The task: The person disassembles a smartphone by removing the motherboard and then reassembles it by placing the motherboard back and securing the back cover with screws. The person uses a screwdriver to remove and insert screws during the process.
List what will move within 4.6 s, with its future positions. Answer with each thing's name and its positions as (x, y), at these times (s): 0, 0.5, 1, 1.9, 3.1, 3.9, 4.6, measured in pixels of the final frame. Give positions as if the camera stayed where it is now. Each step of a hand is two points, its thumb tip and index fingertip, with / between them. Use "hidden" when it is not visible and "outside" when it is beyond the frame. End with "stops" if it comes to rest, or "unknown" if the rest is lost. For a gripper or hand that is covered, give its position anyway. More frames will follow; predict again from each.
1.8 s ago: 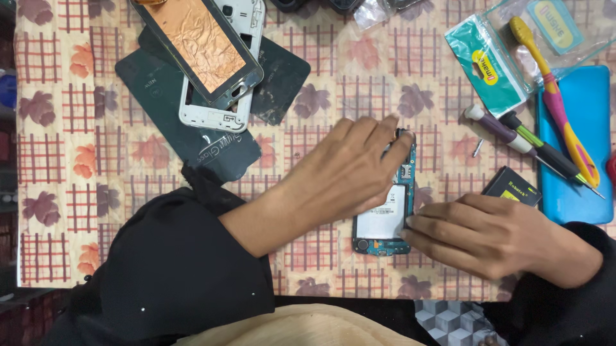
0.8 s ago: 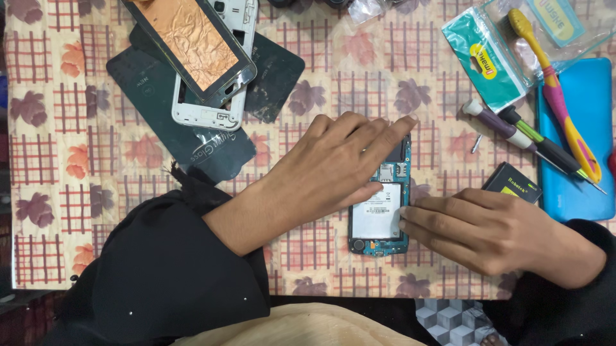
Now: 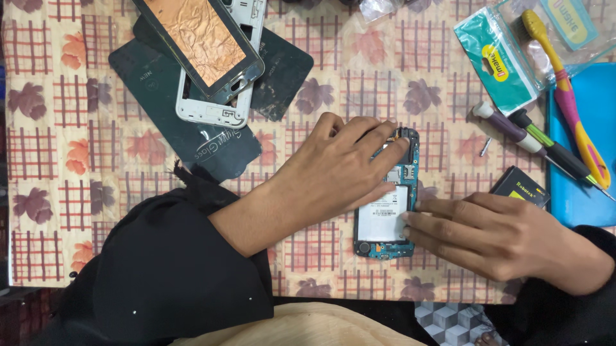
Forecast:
left hand: (388, 186)/(396, 140) (389, 187)/(399, 138) (393, 186)/(402, 138) (390, 187)/(388, 154) stops
right hand: (442, 236)/(414, 229) (437, 245)/(416, 232) (432, 232)/(409, 221) (452, 252)/(421, 234) (438, 260)/(419, 242) (402, 255)/(397, 231) (422, 264)/(406, 246)

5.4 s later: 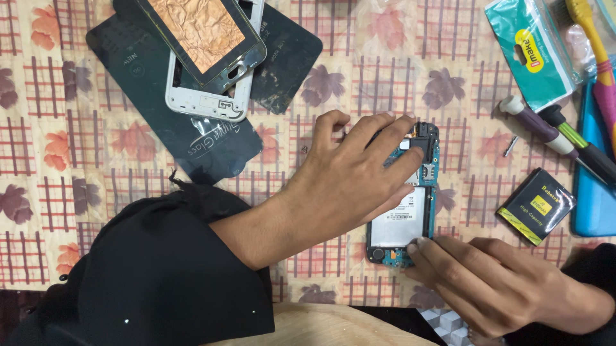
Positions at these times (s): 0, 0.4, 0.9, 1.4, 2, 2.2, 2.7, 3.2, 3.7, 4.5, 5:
copper-backed phone screen: (197, 25) (197, 25) (197, 25) (197, 25) (197, 25) (197, 25) (197, 25) (197, 25) (197, 25) (197, 25) (217, 13)
left hand: (405, 194)/(410, 153) (405, 194)/(409, 155) (411, 198)/(407, 157) (408, 192)/(405, 159) (407, 192)/(407, 160) (406, 192)/(407, 160) (407, 195)/(406, 161) (407, 195)/(408, 161) (407, 196)/(417, 148) (370, 124)/(364, 62) (234, 84)/outside
right hand: (442, 279)/(428, 253) (443, 275)/(429, 251) (437, 281)/(427, 253) (441, 303)/(419, 252) (436, 280)/(423, 256) (439, 286)/(421, 255) (438, 287)/(422, 256) (437, 287)/(420, 255) (432, 286)/(419, 261) (426, 280)/(417, 262) (448, 274)/(443, 260)

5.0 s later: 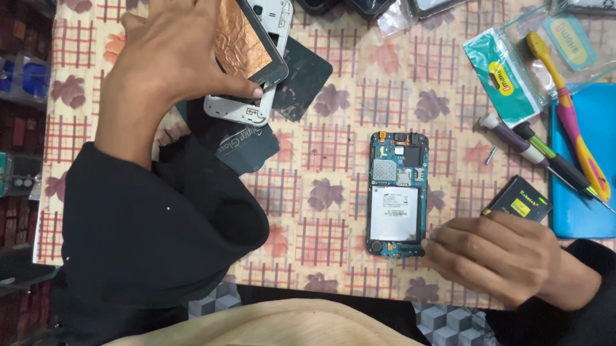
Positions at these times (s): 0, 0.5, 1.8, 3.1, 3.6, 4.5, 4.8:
phone chassis with blue motherboard: (398, 194) (398, 194) (404, 191) (410, 191) stops
copper-backed phone screen: (239, 38) hidden (346, 165) (338, 190) (351, 206) (344, 203) (343, 203)
right hand: (434, 256)/(428, 240) (443, 212)/(450, 207) (433, 229)/(440, 137) (529, 205)/(553, 162) (558, 129)/(585, 108) (422, 253)/(440, 120) (424, 252)/(435, 118)

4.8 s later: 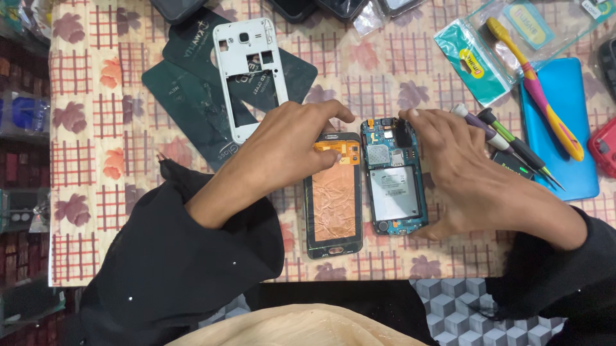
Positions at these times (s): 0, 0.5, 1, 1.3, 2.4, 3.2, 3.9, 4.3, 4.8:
phone chassis with blue motherboard: (394, 176) (393, 175) (393, 175) (393, 175) (393, 175) (392, 188) (386, 198) (397, 201) (401, 208)
copper-backed phone screen: (333, 195) (333, 195) (334, 196) (333, 209) (209, 144) stops
white phone rear frame: (251, 79) (251, 79) (251, 79) (251, 79) (290, 107) (391, 178) (386, 189) (406, 187) (408, 193)
left hand: (333, 155)/(345, 116) (332, 155)/(344, 115) (333, 156)/(345, 113) (331, 170)/(341, 140) (274, 71)/(245, 44) (368, 158)/(362, 116) (372, 193)/(369, 124) (393, 188)/(398, 131) (391, 178)/(384, 167)
right hand: (417, 239)/(410, 109) (422, 234)/(414, 100) (414, 213)/(410, 112) (431, 164)/(439, 92) (471, 102)/(491, 63) (416, 182)/(419, 134) (412, 194)/(415, 138) (425, 192)/(414, 177) (428, 198)/(418, 185)

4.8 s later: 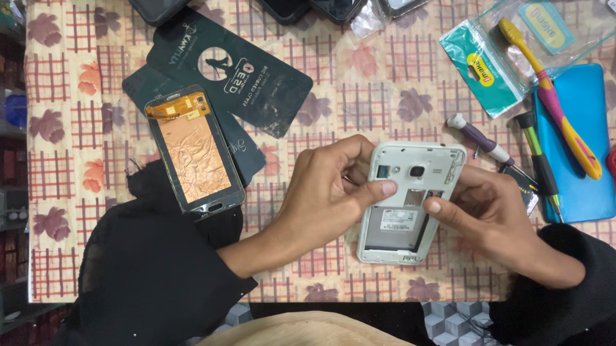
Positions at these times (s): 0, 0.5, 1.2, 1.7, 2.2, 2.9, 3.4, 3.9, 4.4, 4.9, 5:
phone chassis with blue motherboard: (400, 215) (411, 239) (410, 258) (426, 208) (444, 154) (451, 147) (468, 124) (458, 127) (445, 139) (414, 170) (417, 174)
copper-backed phone screen: (193, 152) (193, 152) (193, 152) (193, 152) (193, 152) (193, 152) (203, 150) (207, 145) (244, 118) (362, 164) (369, 169)
white phone rear frame: (408, 203) (421, 228) (417, 248) (440, 187) (464, 130) (466, 123) (485, 98) (473, 105) (459, 117) (414, 153) (415, 155)
left hand: (391, 187)/(384, 175) (409, 214)/(400, 202) (417, 211)/(415, 206) (407, 208)/(412, 202) (416, 219)/(406, 196) (417, 227)/(405, 200) (191, 116)/(154, 80) (209, 147)/(152, 67) (236, 87)/(205, 45) (361, 151)/(359, 119) (366, 156)/(366, 117)
right hand: (429, 205)/(419, 190) (457, 186)/(451, 192) (445, 209)/(441, 212) (491, 163)/(477, 154) (440, 203)/(437, 173) (453, 188)/(450, 156) (462, 174)/(464, 131) (460, 177)/(461, 142) (451, 188)/(450, 150) (440, 190)/(452, 152) (442, 188)/(453, 156)

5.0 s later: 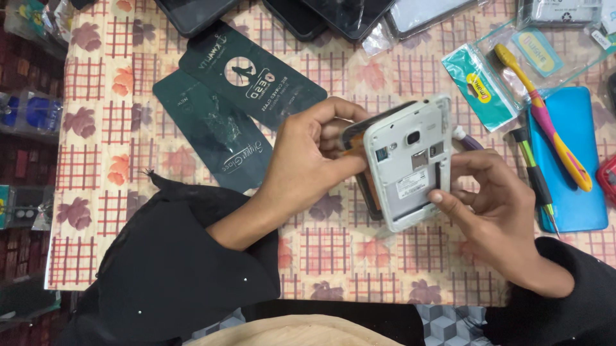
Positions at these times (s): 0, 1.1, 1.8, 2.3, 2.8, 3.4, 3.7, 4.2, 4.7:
copper-backed phone screen: (369, 168) (382, 174) (383, 176) (381, 176) stops
left hand: (366, 158)/(367, 124) (374, 154)/(394, 112) (378, 159)/(381, 144) (371, 155)/(377, 148) (370, 151)/(373, 143) (369, 155)/(375, 146) (370, 155)/(377, 143) (368, 151)/(375, 139) (371, 156)/(378, 146)
right hand: (435, 194)/(445, 164) (440, 190)/(448, 160) (440, 190)/(450, 159) (440, 190)/(451, 160) (434, 187)/(446, 161) (435, 191)/(453, 167) (434, 191)/(453, 165) (437, 194)/(454, 145) (441, 193)/(459, 145)

